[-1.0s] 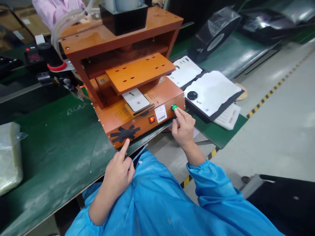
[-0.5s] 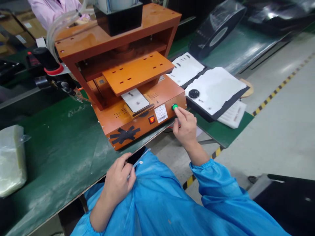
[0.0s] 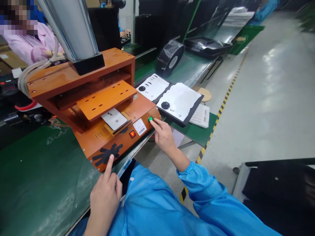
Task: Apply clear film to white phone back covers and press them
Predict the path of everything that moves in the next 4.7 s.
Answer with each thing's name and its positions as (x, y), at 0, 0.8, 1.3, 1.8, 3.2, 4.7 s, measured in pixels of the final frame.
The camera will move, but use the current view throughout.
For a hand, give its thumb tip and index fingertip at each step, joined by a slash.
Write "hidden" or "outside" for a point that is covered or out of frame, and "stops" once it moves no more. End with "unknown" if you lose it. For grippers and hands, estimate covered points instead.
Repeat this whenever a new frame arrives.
white phone back cover: (126, 167) (165, 78) hidden hidden hidden hidden
white phone back cover: hidden hidden hidden hidden outside (43, 210)
clear protective film: hidden hidden hidden hidden (87, 189) (86, 181)
left hand: (115, 176)/(116, 186) (109, 186)/(109, 173) (107, 189)/(110, 184) outside outside (93, 198)/(91, 203)
right hand: (157, 130)/(149, 121) (166, 87)/(164, 85) unknown

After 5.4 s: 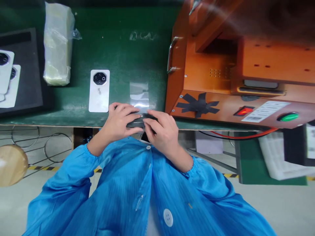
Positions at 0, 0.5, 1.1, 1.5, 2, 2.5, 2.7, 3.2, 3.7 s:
white phone back cover: (99, 91) (99, 91) (99, 91) (101, 94) (110, 106) (109, 106) (110, 106) (109, 106) (106, 105)
clear protective film: (139, 102) (136, 102) (109, 111) (106, 86) (104, 97) (105, 96) (105, 95) (104, 95) hidden
left hand: (143, 130)/(141, 119) (132, 126)/(130, 123) (101, 112)/(103, 115) (106, 114)/(103, 102) (116, 124)/(112, 112) (116, 124)/(111, 111) (116, 124)/(112, 112) (116, 124)/(111, 111) (104, 123)/(103, 111)
right hand: (147, 123)/(142, 123) (139, 123)/(136, 123) (107, 108)/(116, 112) (104, 83)/(113, 89) (105, 91)/(110, 96) (107, 91)/(110, 95) (109, 92)/(110, 95) (108, 92)/(110, 95) (111, 117)/(110, 109)

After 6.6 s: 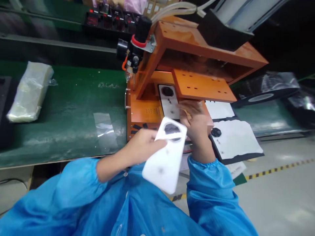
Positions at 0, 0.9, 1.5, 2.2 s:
white phone back cover: (165, 155) (140, 158) (146, 158) (144, 143)
left hand: (168, 140)/(165, 147) (137, 159)/(132, 167) (139, 160)/(137, 164) (140, 147)/(132, 156)
right hand: (176, 111)/(172, 105) (157, 98)/(162, 90) (185, 130)/(187, 123) (192, 137)/(198, 128)

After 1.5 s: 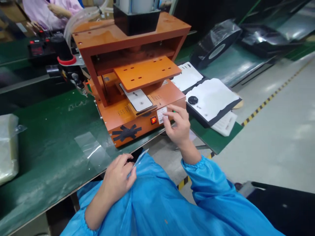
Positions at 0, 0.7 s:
white phone back cover: (139, 159) (132, 147)
left hand: (133, 165)/(134, 169) (129, 153)/(126, 164)
right hand: (162, 117)/(161, 110) (174, 119)/(174, 109)

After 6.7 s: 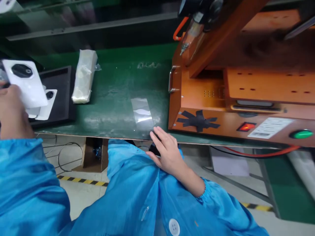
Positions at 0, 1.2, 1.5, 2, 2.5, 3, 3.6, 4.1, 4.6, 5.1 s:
white phone back cover: hidden (109, 112) (109, 112) (109, 112) (109, 112) (114, 119) (114, 119) (114, 119) (111, 121) (176, 158)
clear protective film: (143, 117) (140, 116) (137, 120) (120, 122) (95, 121) (99, 112) (101, 112) (102, 111) hidden hidden
right hand: (148, 151)/(149, 133) (147, 126)/(143, 125) (155, 132)/(151, 132) (135, 122)/(131, 119) (111, 116)/(119, 119) (113, 106)/(118, 110) (115, 107)/(118, 111) (115, 108)/(117, 111) (114, 120)/(113, 112) (212, 182)/(194, 168)

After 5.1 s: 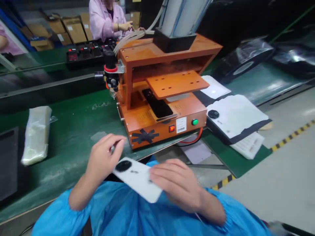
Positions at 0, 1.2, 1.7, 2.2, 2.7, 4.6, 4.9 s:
white phone back cover: hidden (152, 145) (146, 166) (160, 160) (148, 172) hidden hidden
white phone back cover: (138, 179) (158, 102) (158, 103) (158, 105) (157, 103) hidden hidden
left hand: (121, 141)/(125, 141) (156, 139)/(150, 144) (148, 158)/(146, 166) (152, 162)/(150, 168) (148, 153)/(144, 161) outside outside
right hand: (162, 186)/(147, 182) (169, 110)/(161, 108) unknown

